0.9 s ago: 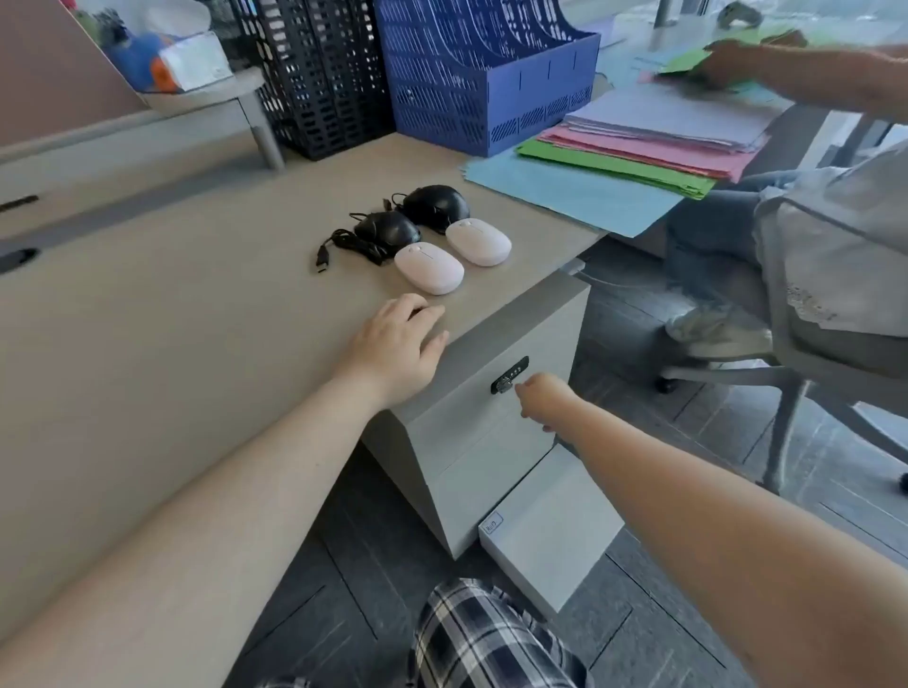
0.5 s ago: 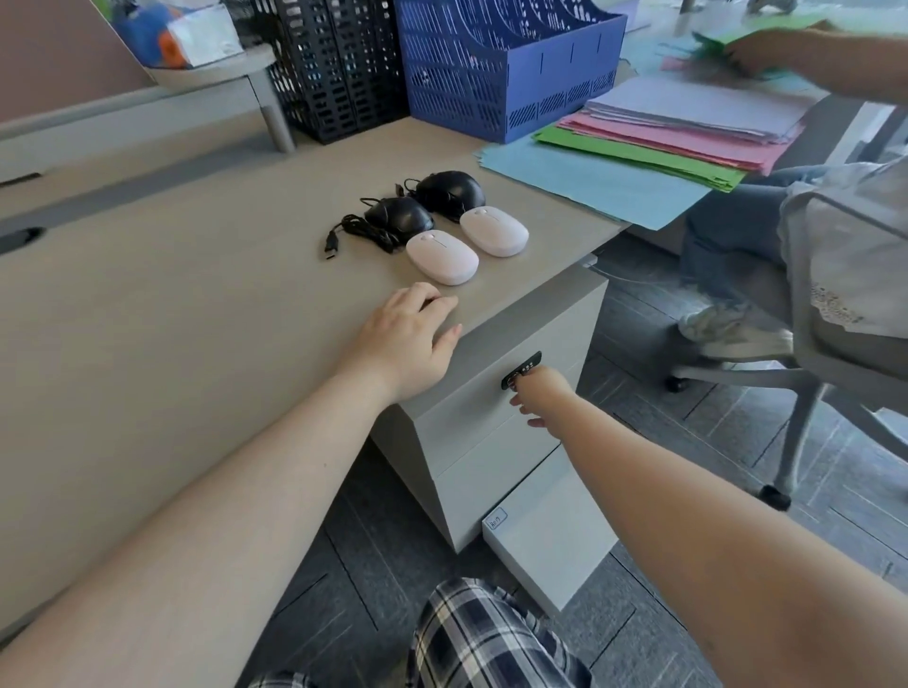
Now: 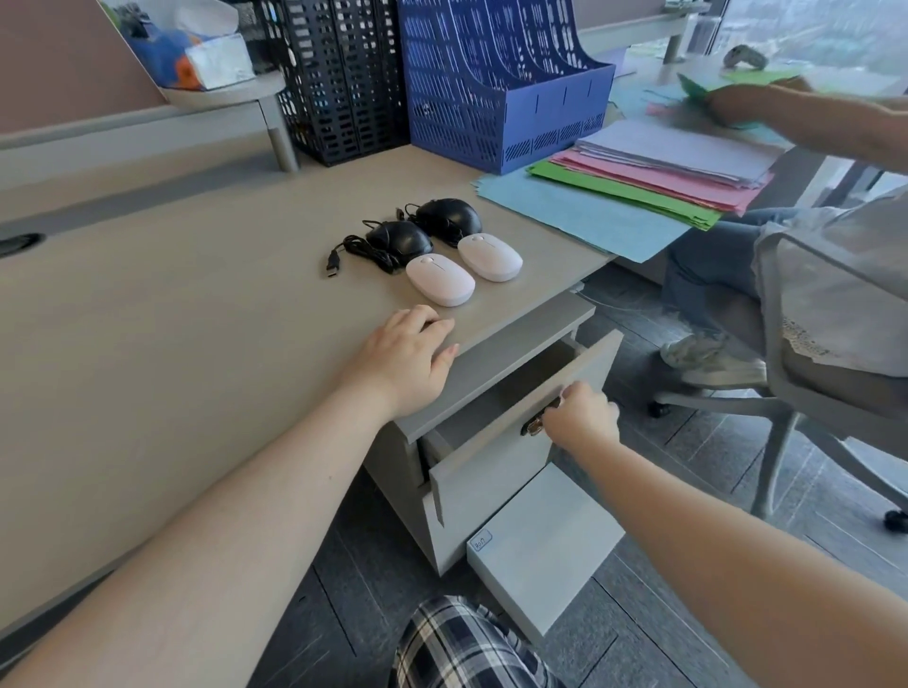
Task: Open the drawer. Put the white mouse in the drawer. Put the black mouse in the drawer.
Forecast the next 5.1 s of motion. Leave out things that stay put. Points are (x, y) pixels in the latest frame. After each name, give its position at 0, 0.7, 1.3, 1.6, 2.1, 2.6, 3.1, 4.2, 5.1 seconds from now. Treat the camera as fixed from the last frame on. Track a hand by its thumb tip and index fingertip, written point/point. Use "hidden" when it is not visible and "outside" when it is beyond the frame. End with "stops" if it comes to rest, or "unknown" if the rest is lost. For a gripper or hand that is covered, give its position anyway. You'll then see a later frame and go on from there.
cabinet drawer with lock: (514, 423) (547, 470) (572, 487) stops
white wireless mouse: (440, 279) (440, 279) (440, 279) (440, 279) (451, 277) (522, 297) (556, 416) (535, 453) (515, 448)
white wireless mouse: (490, 257) (490, 257) (490, 257) (490, 257) (486, 250) (578, 264) (604, 385) (554, 429) (550, 428)
left hand: (450, 347)/(443, 326) (463, 384)/(442, 335) (469, 351)/(443, 361) (481, 326)/(450, 265) (481, 291)/(431, 244) (555, 322)/(497, 248) (581, 436)/(542, 375) (561, 471)/(526, 408) (440, 281)/(403, 238)
right hand: (557, 410)/(564, 402) (604, 449)/(617, 466) (595, 428)/(614, 436) (546, 306)/(568, 319) (476, 259)/(495, 231) (569, 277)/(586, 239) (593, 399)/(601, 360) (561, 455)/(560, 400) (465, 260)/(473, 222)

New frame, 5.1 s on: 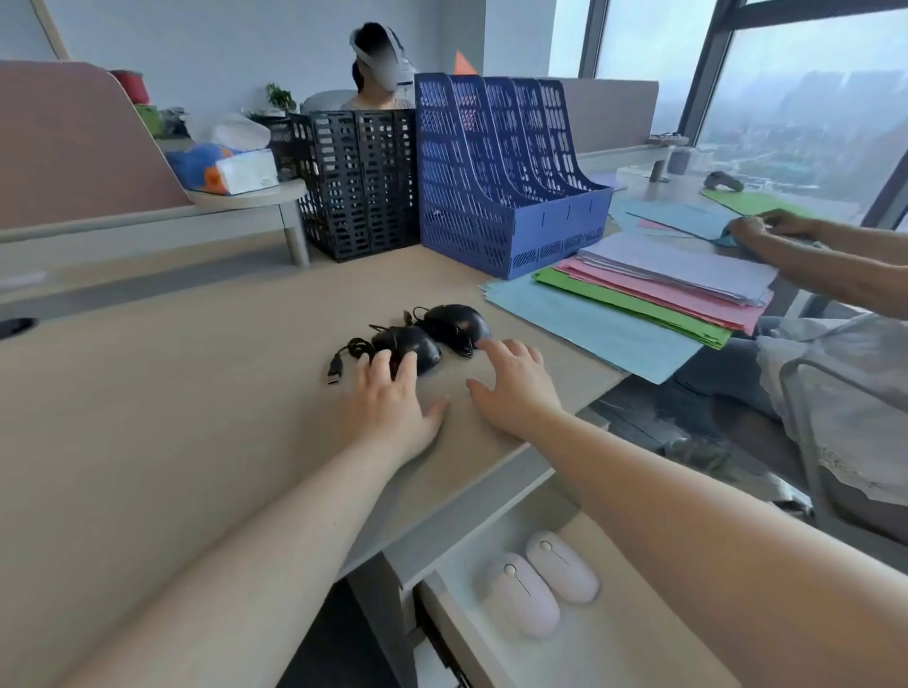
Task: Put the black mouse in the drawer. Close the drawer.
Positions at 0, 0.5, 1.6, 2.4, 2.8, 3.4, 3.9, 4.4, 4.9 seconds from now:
cabinet drawer with lock: (582, 610) (582, 610) (582, 610) (582, 610) (582, 610) (582, 610) (582, 610) (601, 630) (549, 585)
black wired mouse: (406, 348) (411, 347) (487, 424) (599, 634) (560, 661) (558, 663) outside outside outside
black wired mouse: (455, 326) (444, 322) (554, 425) (661, 610) (631, 625) (608, 631) (631, 648) (642, 666) (642, 666)
left hand: (445, 396)/(408, 348) (444, 357)/(420, 321) (478, 436)/(504, 397) (622, 664)/(627, 604) (585, 670)/(582, 606) outside/(562, 648) outside/(573, 633) (597, 527)/(574, 474) (497, 419)/(461, 380)
right hand: (472, 376)/(480, 336) (430, 333)/(451, 295) (546, 454)/(571, 419) (645, 639)/(667, 599) (620, 642)/(646, 620) (613, 675)/(612, 615) (632, 615)/(628, 600) (756, 626)/(823, 584) (660, 540)/(712, 535)

